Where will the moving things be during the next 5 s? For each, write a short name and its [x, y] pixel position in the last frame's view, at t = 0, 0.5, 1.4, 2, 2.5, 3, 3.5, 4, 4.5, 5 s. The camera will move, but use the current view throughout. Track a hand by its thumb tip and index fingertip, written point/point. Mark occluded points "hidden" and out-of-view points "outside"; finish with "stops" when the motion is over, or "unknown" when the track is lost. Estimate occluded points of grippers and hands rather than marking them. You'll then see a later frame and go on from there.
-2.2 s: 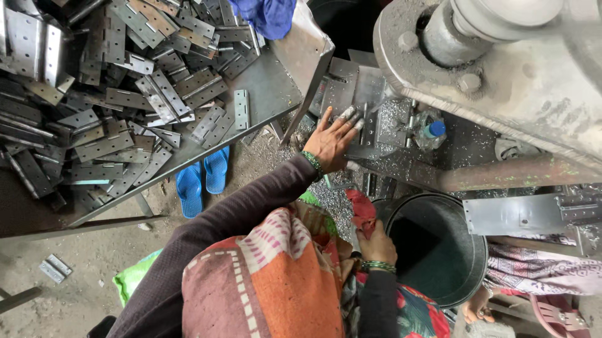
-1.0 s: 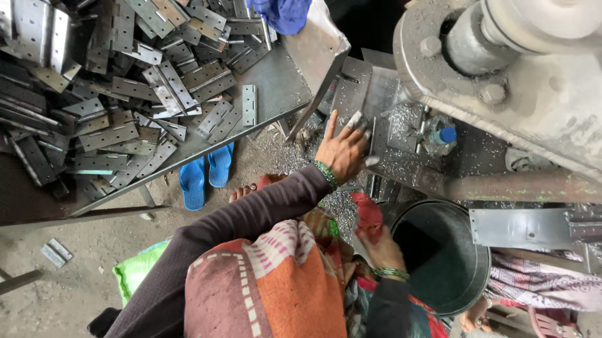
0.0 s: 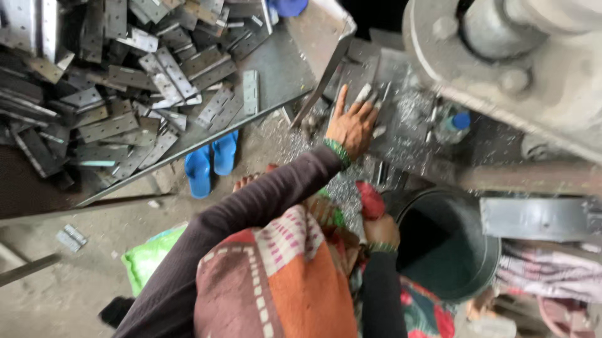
red cloth-wrapped lever handle: [371, 200] [373, 203] [368, 201] [368, 201] [368, 201] [373, 199] [372, 199] [371, 201] [371, 200] [384, 200]
steel hinge: [381, 103] [384, 103] [383, 101] [385, 88] [389, 80] hidden hidden hidden hidden hidden
steel hinge: [220, 108] [220, 108] [220, 108] [220, 108] [220, 108] [220, 108] [229, 106] [238, 104] [386, 131] [380, 115]
left hand: [369, 126]/[373, 105] [372, 130]/[376, 106] [374, 128]/[377, 104] [372, 117]/[378, 96] [373, 117]/[385, 102] [383, 123]/[382, 98] [240, 104]/[221, 76] [238, 112]/[235, 100] [354, 139]/[370, 133] [372, 142]/[375, 116]
right hand: [360, 209]/[371, 218] [365, 213]/[379, 217] [360, 211]/[372, 218] [359, 211]/[373, 215] [358, 212]/[371, 222] [362, 213]/[374, 208] [362, 213]/[375, 209] [360, 214]/[373, 212] [361, 214]/[374, 212] [378, 219]/[390, 215]

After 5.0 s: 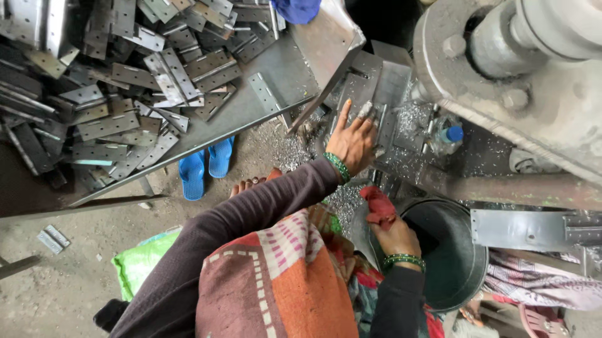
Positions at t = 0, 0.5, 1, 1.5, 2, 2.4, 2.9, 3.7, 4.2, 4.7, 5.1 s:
red cloth-wrapped lever handle: [379, 207] [372, 208] [367, 207] [365, 207] [364, 207] [373, 208] [364, 204] [374, 208] [375, 208] [369, 206] [362, 207]
steel hinge: [380, 124] [382, 120] [384, 112] [387, 100] [391, 88] [383, 114] [391, 149] [382, 125] [379, 127] [379, 124] [378, 122]
left hand: [370, 150]/[374, 125] [367, 142]/[376, 117] [375, 134]/[380, 111] [376, 124]/[385, 105] [382, 112]/[385, 93] [381, 154]/[376, 112] [391, 162]/[390, 147] [372, 144]/[378, 117] [367, 150]/[373, 122] stops
right hand: [372, 226]/[384, 222] [364, 224]/[375, 226] [358, 216]/[370, 224] [354, 219]/[364, 226] [353, 216]/[364, 224] [365, 223]/[377, 220] [354, 218]/[367, 223] [365, 221]/[378, 223] [365, 222]/[376, 223] [360, 221]/[371, 223] [350, 218]/[362, 223]

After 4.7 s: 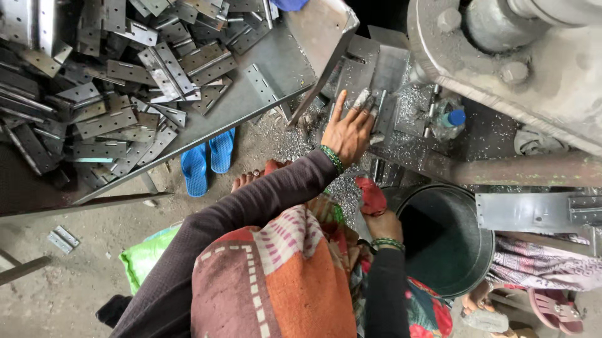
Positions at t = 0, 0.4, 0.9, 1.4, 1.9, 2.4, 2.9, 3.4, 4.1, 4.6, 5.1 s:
steel hinge: [378, 111] [377, 108] [384, 96] [385, 86] [388, 79] [387, 77] hidden hidden hidden hidden hidden
steel hinge: [167, 70] [167, 70] [167, 70] [167, 70] [167, 70] [167, 70] [167, 70] [164, 67] [200, 77] [354, 118] [380, 122]
left hand: [366, 131]/[373, 108] [365, 135]/[370, 111] [371, 124]/[377, 98] [371, 112]/[377, 92] [369, 110]/[376, 92] [367, 115]/[377, 100] [341, 132]/[352, 111] [221, 89]/[212, 58] [224, 82]/[222, 71] [332, 114]/[351, 104] [376, 142]/[377, 115]

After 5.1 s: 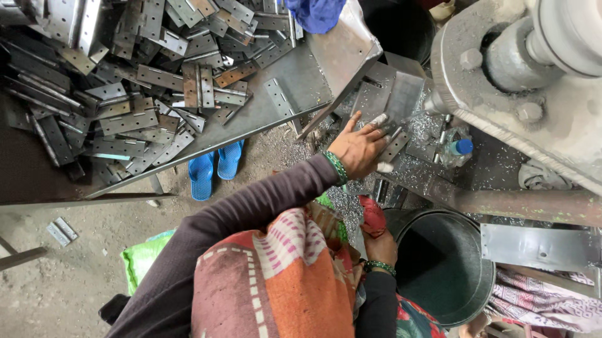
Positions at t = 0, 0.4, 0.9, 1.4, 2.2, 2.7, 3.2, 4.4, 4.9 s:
red cloth-wrapped lever handle: [373, 216] [388, 215] [380, 217] [374, 217] [380, 218] [380, 216] [373, 216] stops
steel hinge: [391, 145] [391, 135] [391, 133] [391, 132] [393, 124] [393, 122] [397, 120] [399, 112] [400, 107]
left hand: [385, 164]/[388, 137] [379, 154]/[387, 128] [377, 149]/[383, 132] [380, 152]/[384, 131] [377, 148]/[385, 128] [380, 147]/[386, 127] [378, 146]/[388, 123] [385, 142]/[396, 118] [383, 137]/[391, 119]
right hand: [361, 228]/[375, 227] [380, 232]/[392, 228] [371, 231]/[383, 232] [365, 227]/[376, 234] [370, 232]/[381, 235] [373, 229]/[385, 234] [364, 226]/[375, 233] [368, 225]/[377, 230] [358, 225]/[368, 234]

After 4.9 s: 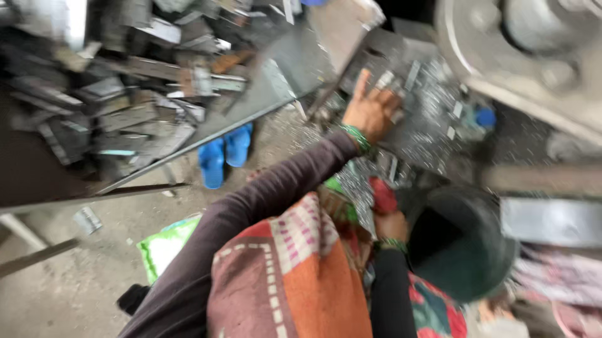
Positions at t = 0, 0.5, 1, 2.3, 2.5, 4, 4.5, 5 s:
red cloth-wrapped lever handle: [383, 195] [383, 197] [391, 198] [396, 196] [383, 197] [388, 197] [383, 196] [381, 195]
steel hinge: [410, 79] [412, 71] [404, 99] [401, 109] [401, 105] [408, 83] [408, 82] [411, 71]
left hand: [393, 113]/[401, 93] [399, 101]/[405, 81] [400, 141]/[399, 96] [397, 136]/[397, 97] [394, 132]/[397, 93] [392, 114]/[401, 90] [386, 117]/[397, 93] [394, 107]/[399, 86]
right hand: [371, 207]/[382, 215] [375, 207]/[385, 217] [382, 213]/[396, 211] [388, 213]/[401, 211] [376, 208]/[388, 214] [380, 212]/[391, 216] [372, 207]/[384, 213] [366, 207]/[379, 213]

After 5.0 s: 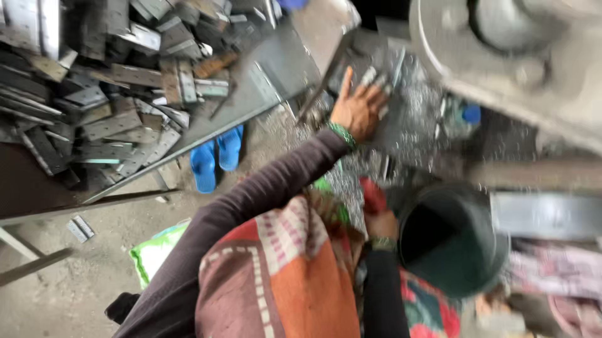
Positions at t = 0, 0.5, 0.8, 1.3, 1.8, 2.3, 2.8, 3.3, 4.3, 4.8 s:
steel hinge: [397, 70] [400, 25] hidden hidden hidden hidden hidden hidden hidden hidden
rusty hinge: [215, 64] [215, 64] [215, 64] [215, 64] [221, 61] [230, 66] [235, 74] [367, 109] [386, 107] [386, 105]
left hand: [382, 107]/[386, 85] [393, 109]/[393, 85] [324, 119]/[340, 105] [265, 79]/[270, 68] [225, 85]/[216, 56] [233, 81]/[219, 65] [225, 78]/[215, 67] [366, 122]/[355, 103] [384, 134]/[384, 105] [381, 133]/[383, 107]
right hand: [359, 206]/[373, 213] [371, 208]/[385, 206] [369, 207]/[383, 204] [369, 209]/[382, 207] [371, 208]/[385, 205] [370, 209]/[384, 205] [368, 209]/[383, 204] [367, 209]/[381, 206] [368, 208]/[379, 213] [364, 205]/[378, 213]

